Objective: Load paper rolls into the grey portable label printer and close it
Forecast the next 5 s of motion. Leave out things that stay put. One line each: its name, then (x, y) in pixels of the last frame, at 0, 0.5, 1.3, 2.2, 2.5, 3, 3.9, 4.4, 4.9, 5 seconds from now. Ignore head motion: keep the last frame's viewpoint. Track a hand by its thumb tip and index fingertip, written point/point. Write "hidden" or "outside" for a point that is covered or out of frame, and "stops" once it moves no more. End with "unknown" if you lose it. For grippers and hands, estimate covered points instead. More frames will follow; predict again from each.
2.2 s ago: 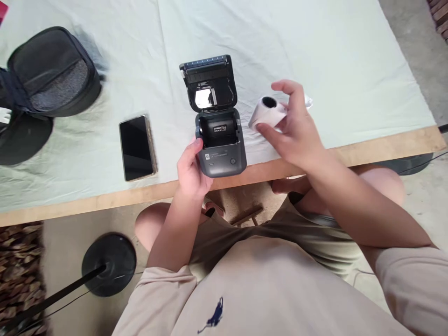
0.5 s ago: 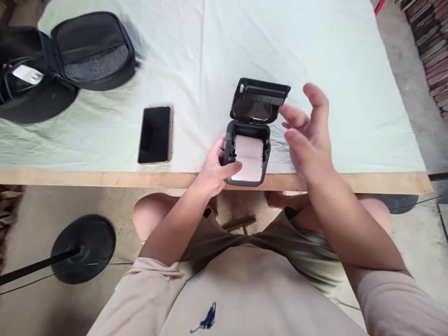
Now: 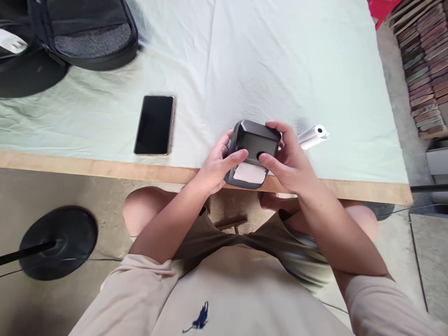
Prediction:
grey portable label printer: (252, 154) (251, 151) (256, 151) (245, 144) (246, 144) (246, 144) (255, 151) (252, 149) stops
paper roll with wide black core: (250, 172) (249, 168) (263, 149) (295, 133) (282, 138) (288, 138) stops
white paper roll with narrow core: (312, 137) (312, 137) (312, 137) (312, 137) (312, 137) (307, 133) (256, 145) (253, 146) (253, 148) (249, 166)
left hand: (252, 148)/(245, 132) (233, 132)/(235, 141) (249, 143)/(249, 141) (227, 132)/(235, 137) (230, 134)/(233, 141) (230, 134)/(235, 141) (251, 141)/(249, 137) (244, 137)/(243, 139) (254, 158)/(245, 141) (252, 159)/(243, 142)
right hand: (257, 158)/(261, 128) (271, 152)/(268, 124) (269, 147)/(266, 139) (276, 141)/(277, 131) (275, 148)/(276, 126) (300, 143)/(306, 120) (266, 149)/(260, 145) (256, 149)/(252, 154) (285, 133)/(296, 99) (291, 130)/(297, 104)

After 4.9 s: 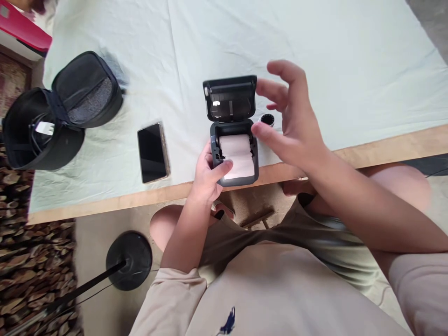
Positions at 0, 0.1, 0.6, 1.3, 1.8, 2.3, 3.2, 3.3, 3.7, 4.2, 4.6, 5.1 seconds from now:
paper roll with wide black core: (266, 124) (266, 124) (266, 124) (266, 124) (266, 124) (266, 124) (262, 125) (264, 125) (278, 115) (250, 129) (232, 133) (234, 146)
white paper roll with narrow core: (235, 147) (238, 166) (235, 173) (239, 173) (243, 147) (317, 66) (313, 104) stops
left hand: (237, 158)/(228, 142) (237, 159)/(226, 143) (222, 150)/(225, 142) (213, 140)/(222, 145) (222, 147)/(233, 141) (212, 139)/(226, 140) (213, 138)/(227, 142) (212, 139)/(225, 141) (211, 138)/(223, 142) (219, 141)/(228, 140) stops
right hand: (255, 124)/(253, 84) (259, 119)/(257, 89) (242, 156)/(229, 125) (247, 164)/(234, 132) (254, 149)/(242, 136) (308, 92)/(320, 62) (264, 136)/(252, 114) (264, 132)/(250, 112) (277, 110)/(268, 107) (261, 142)/(241, 115) (257, 140)/(236, 137) (244, 143)/(239, 154)

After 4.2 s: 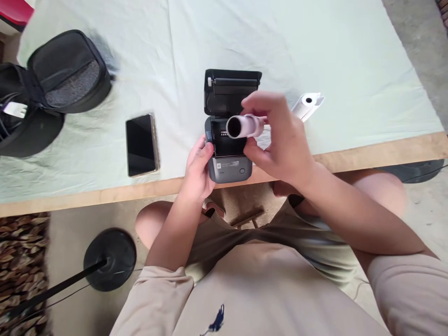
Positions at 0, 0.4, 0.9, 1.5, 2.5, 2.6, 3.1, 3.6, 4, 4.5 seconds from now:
paper roll with wide black core: (245, 126) (226, 129) (227, 143) (230, 146) (229, 167) (230, 166) (234, 146) (284, 99) (266, 118) (261, 121)
left hand: (212, 137)/(222, 137) (213, 137)/(223, 136) (213, 137)/(221, 136) (231, 159)/(220, 136) (207, 140)/(208, 143) (207, 139)/(208, 145) (219, 144)/(224, 134) (208, 135)/(218, 137) stops
right hand: (255, 140)/(236, 111) (251, 138)/(231, 134) (238, 141)/(233, 151) (257, 117)/(265, 75) (241, 158)/(225, 114) (240, 157)/(228, 114) (243, 142)/(238, 134) (271, 120)/(268, 98) (259, 132)/(259, 111) (289, 118)/(301, 92)

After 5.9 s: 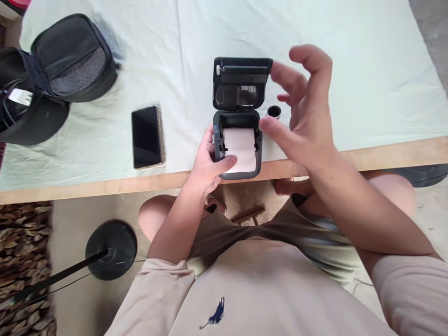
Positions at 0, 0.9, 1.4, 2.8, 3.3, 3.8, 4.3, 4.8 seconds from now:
grey portable label printer: (237, 141) (231, 144) (230, 144) (229, 136) stops
paper roll with wide black core: (272, 116) (272, 116) (272, 116) (272, 116) (263, 133) (283, 113) (273, 117) (274, 117)
white paper roll with narrow core: (239, 142) (231, 164) (228, 160) (320, 91) (315, 99) stops
left hand: (243, 157)/(227, 129) (202, 125)/(219, 138) (212, 131)/(215, 143) (205, 130)/(216, 133) stops
right hand: (261, 113)/(268, 67) (256, 127)/(250, 98) (265, 136)/(256, 113) (303, 105)/(313, 86) (262, 139)/(259, 121) (285, 115)/(278, 104) (261, 136)/(268, 109) (268, 129)/(269, 108)

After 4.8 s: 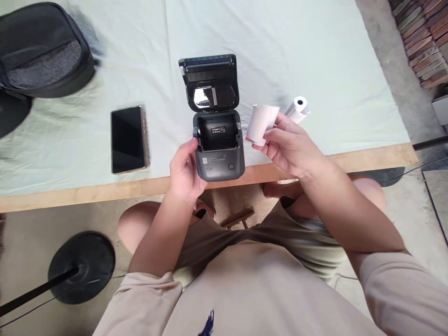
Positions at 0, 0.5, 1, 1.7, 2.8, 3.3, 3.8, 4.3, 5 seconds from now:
paper roll with wide black core: (262, 123) (266, 120) (222, 132) (219, 141) (240, 119) (247, 129) (196, 151) (198, 143) (234, 135)
left hand: (194, 133)/(204, 138) (197, 133)/(205, 139) (211, 137)/(218, 134) (207, 134)/(215, 132) (212, 125)/(214, 129) (208, 129)/(204, 136) (215, 153)/(228, 132) (174, 115)/(225, 137) (214, 131)/(223, 130)
right hand: (256, 135)/(256, 115) (256, 131)/(263, 115) (234, 136)/(252, 137) (248, 142)/(246, 148) (239, 140)/(264, 117) (239, 148)/(265, 129) (247, 170)/(240, 159) (222, 202)/(218, 173) (233, 155)/(236, 130)

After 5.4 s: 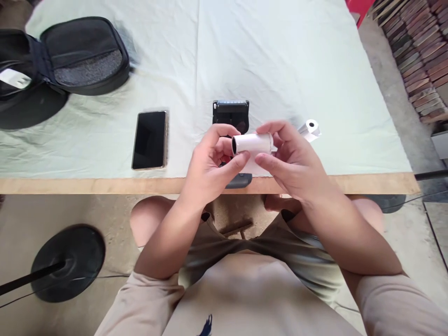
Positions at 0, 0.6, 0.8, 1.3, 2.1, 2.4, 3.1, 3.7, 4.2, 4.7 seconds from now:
grey portable label printer: (231, 140) (231, 140) (231, 140) (228, 153) (241, 143) (246, 145) (236, 152) (233, 149) (236, 149) (240, 149)
paper roll with wide black core: (252, 145) (256, 135) (246, 137) (249, 143) (278, 132) (270, 136) (251, 137) (243, 143) (243, 150) (243, 152)
left hand: (258, 150)/(242, 141) (210, 133)/(201, 128) (221, 155)/(212, 155) (239, 152)/(223, 146) (246, 148)/(229, 139) (250, 150)/(231, 139) (250, 157)/(233, 137) (247, 161)/(231, 138) (235, 141)/(235, 136) (243, 160)/(227, 125)
right hand: (253, 154)/(255, 134) (252, 149)/(263, 126) (243, 150)/(253, 129) (241, 151)/(256, 144) (281, 130)/(284, 120) (266, 142)/(276, 126) (256, 146)/(251, 135) (251, 144)/(245, 148) (251, 155)/(243, 161) (264, 116)/(266, 80)

